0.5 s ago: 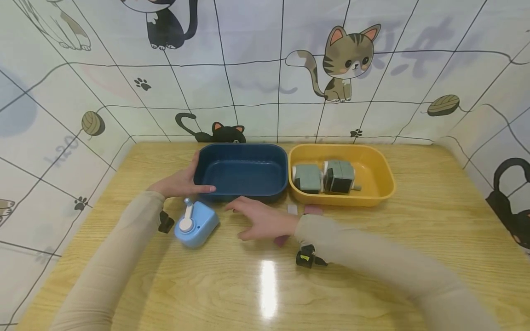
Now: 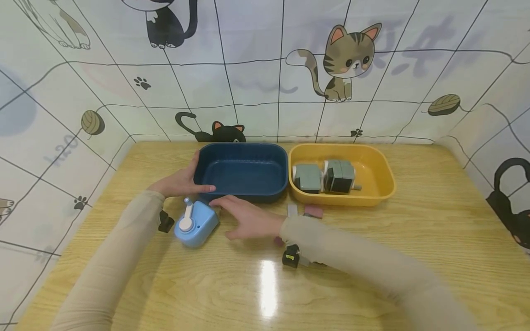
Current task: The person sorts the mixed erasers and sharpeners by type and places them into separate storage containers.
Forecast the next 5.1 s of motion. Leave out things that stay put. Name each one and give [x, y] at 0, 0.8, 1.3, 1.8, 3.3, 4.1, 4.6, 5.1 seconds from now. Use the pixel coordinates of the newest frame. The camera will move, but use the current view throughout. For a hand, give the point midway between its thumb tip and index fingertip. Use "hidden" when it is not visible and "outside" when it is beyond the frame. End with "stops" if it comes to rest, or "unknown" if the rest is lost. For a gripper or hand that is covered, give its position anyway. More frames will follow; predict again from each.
light blue crank pencil sharpener: [196, 224] [195, 225] [196, 225] [196, 225] [198, 233] [212, 227] [232, 216] [248, 205]
right hand: [220, 220] [201, 218] [203, 217] [202, 220] [209, 227] [223, 224] [240, 214] [259, 204]

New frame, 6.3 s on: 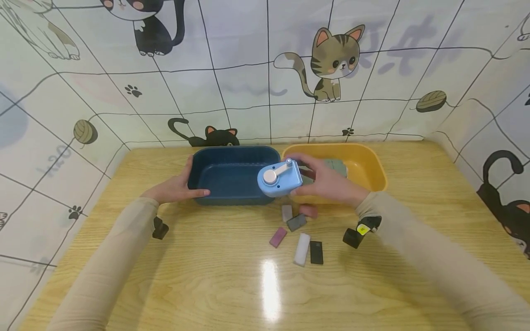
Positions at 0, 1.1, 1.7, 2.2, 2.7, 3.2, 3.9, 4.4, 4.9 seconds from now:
light blue crank pencil sharpener: [279, 178] [320, 151] [341, 145] [352, 146] [354, 153] [353, 161] stops
right hand: [290, 176] [333, 150] [354, 141] [364, 144] [364, 153] [362, 157] [362, 151] [363, 155] [358, 162]

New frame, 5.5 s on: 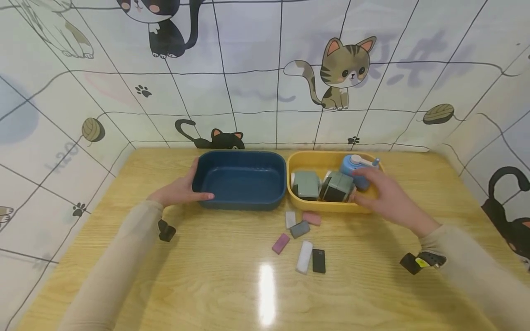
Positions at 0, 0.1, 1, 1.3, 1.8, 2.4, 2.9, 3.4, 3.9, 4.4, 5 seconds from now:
black eraser: [319, 261] [319, 261] [319, 261] [319, 261] [319, 261] [318, 260] [320, 258] [318, 246] [316, 238] [311, 229] [305, 221]
right hand: [354, 186] [354, 189] [334, 234] [329, 243] [322, 261] [323, 263] [325, 259] [324, 248] [320, 239] [316, 231] [311, 224]

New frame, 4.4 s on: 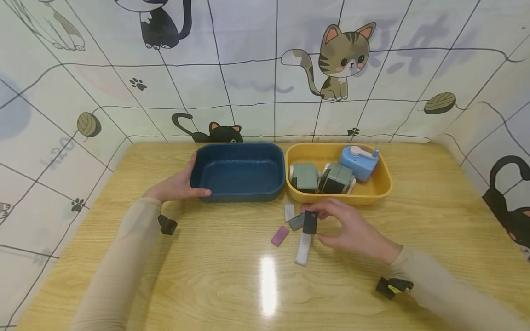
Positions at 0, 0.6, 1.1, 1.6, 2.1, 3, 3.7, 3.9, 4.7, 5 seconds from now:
black eraser: [310, 222] [303, 215] [298, 209] [294, 208] [295, 208] [291, 207] [289, 203] [288, 201] [282, 196] [280, 194]
right hand: [314, 224] [309, 217] [304, 212] [300, 211] [300, 211] [297, 209] [295, 205] [293, 204] [287, 197] [285, 197]

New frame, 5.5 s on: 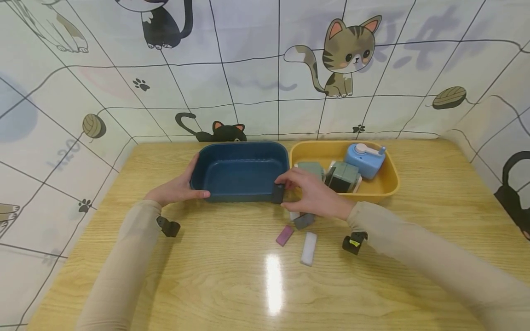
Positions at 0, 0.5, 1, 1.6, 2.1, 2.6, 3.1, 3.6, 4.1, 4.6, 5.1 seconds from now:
black eraser: [277, 193] [265, 191] [259, 187] [260, 173] [260, 163] [259, 155] [261, 155] [260, 159] [257, 174] stops
right hand: [282, 195] [269, 192] [262, 186] [264, 174] [263, 163] [263, 155] [264, 155] [263, 159] [256, 166] stops

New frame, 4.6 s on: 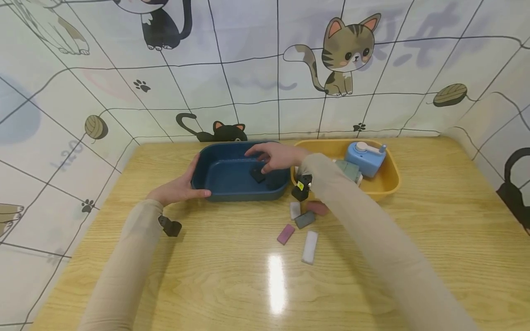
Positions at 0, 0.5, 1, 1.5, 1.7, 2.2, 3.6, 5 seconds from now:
right hand: [256, 164] [255, 166] [257, 175] [259, 184] [261, 188] [267, 198] [282, 226] [284, 240]

